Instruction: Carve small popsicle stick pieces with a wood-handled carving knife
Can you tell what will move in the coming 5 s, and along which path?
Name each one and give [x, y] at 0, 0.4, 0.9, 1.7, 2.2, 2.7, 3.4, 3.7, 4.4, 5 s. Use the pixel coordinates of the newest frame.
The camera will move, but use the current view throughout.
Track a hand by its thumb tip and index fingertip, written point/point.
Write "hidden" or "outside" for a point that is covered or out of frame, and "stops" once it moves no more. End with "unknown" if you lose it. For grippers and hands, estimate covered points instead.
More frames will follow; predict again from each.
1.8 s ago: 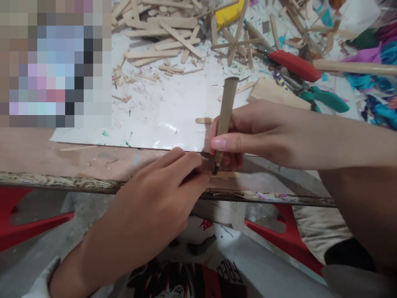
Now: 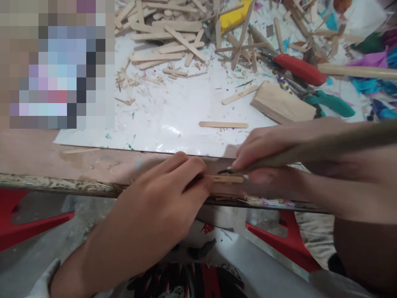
wood-handled carving knife: [316, 150] [311, 216] [307, 218] [311, 226] [307, 235] [305, 236] [321, 222] [325, 215] [306, 183] [287, 153]
left hand: [193, 180]/[207, 187] [192, 178]/[207, 188] [194, 181]/[204, 194] [195, 177]/[206, 191] [193, 177]/[208, 188] [191, 175]/[207, 188] [193, 176]/[206, 189] [191, 182]/[213, 193] [191, 174]/[198, 193] [188, 173]/[201, 190]
right hand: [226, 170]/[225, 166] [220, 202]/[215, 179] [248, 218]/[239, 184] [224, 223]/[224, 199] [249, 201]/[238, 204] [234, 212]/[245, 198] [262, 193]/[257, 195] [272, 195]/[274, 193] unknown

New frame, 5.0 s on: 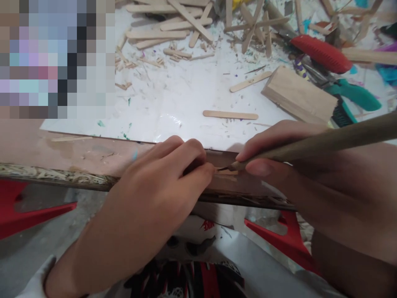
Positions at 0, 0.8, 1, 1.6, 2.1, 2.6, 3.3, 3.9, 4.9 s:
wood-handled carving knife: [313, 145] [303, 144] [302, 146] [318, 175] [312, 141] [331, 163] [312, 189] [284, 277] [342, 180]
right hand: [236, 152]/[243, 169] [235, 165]/[242, 152] [231, 159]/[237, 170] [216, 165]/[222, 183] [237, 150]/[239, 170] [238, 164]/[238, 178] [223, 175]/[226, 186] [222, 197]/[211, 201] [267, 169]/[262, 176]

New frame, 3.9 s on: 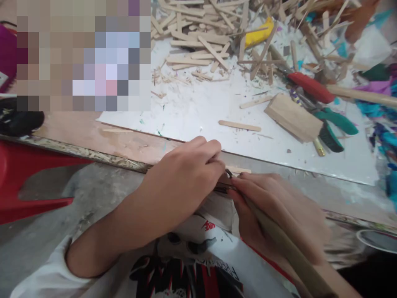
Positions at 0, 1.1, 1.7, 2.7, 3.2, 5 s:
wood-handled carving knife: [279, 242] [320, 175] [298, 162] [342, 156] [320, 169] [259, 224]
left hand: [203, 161]/[210, 181] [211, 159]/[214, 176] [209, 164]/[212, 180] [214, 157]/[222, 170] [206, 157]/[213, 171] [208, 164]/[210, 188]
right hand: [232, 189]/[225, 189] [269, 167]/[264, 173] [242, 168]/[244, 173] [268, 161]/[270, 167] [249, 164]/[249, 170] [223, 204]/[218, 197]

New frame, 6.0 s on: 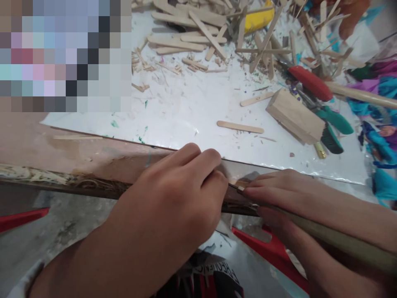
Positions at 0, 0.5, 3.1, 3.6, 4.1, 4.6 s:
wood-handled carving knife: [316, 231] [261, 260] hidden [309, 197] [295, 201] [281, 205]
notched popsicle stick: [233, 181] [234, 184] [232, 181] [238, 192] [226, 188] [226, 188]
left hand: [200, 179]/[212, 197] [203, 180]/[207, 204] [199, 182]/[214, 194] [215, 193]/[223, 207] [190, 218]/[220, 206] [202, 214]/[223, 205]
right hand: [261, 206]/[245, 194] [243, 219]/[223, 214] unknown

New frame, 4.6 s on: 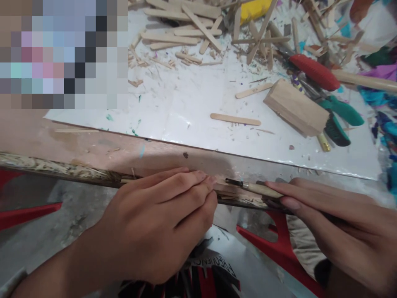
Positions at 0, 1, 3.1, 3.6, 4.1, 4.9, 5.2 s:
wood-handled carving knife: [276, 196] [276, 196] hidden hidden hidden [309, 89] [311, 130]
notched popsicle stick: [219, 180] [219, 179] [229, 173] stops
left hand: [195, 204]/[217, 196] [194, 203]/[216, 198] [195, 166]/[204, 191] [196, 168]/[205, 189] [195, 166]/[202, 191] [193, 169]/[213, 185] [183, 170]/[210, 187]

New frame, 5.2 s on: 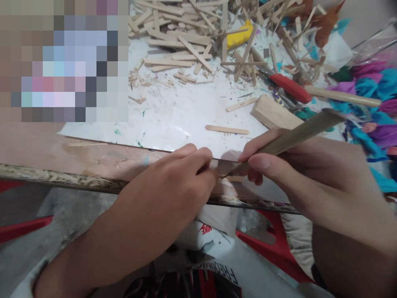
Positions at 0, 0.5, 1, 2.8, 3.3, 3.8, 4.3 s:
wood-handled carving knife: [282, 142] [289, 132] [295, 152] hidden hidden hidden [320, 210]
left hand: [184, 176]/[208, 191] [183, 180]/[207, 191] [188, 174]/[208, 188] [201, 179]/[206, 197] [191, 175]/[204, 198] [193, 178]/[207, 195] [192, 178]/[205, 195]
right hand: [244, 156]/[247, 170] [244, 148]/[251, 165] [248, 159]/[248, 177] unknown

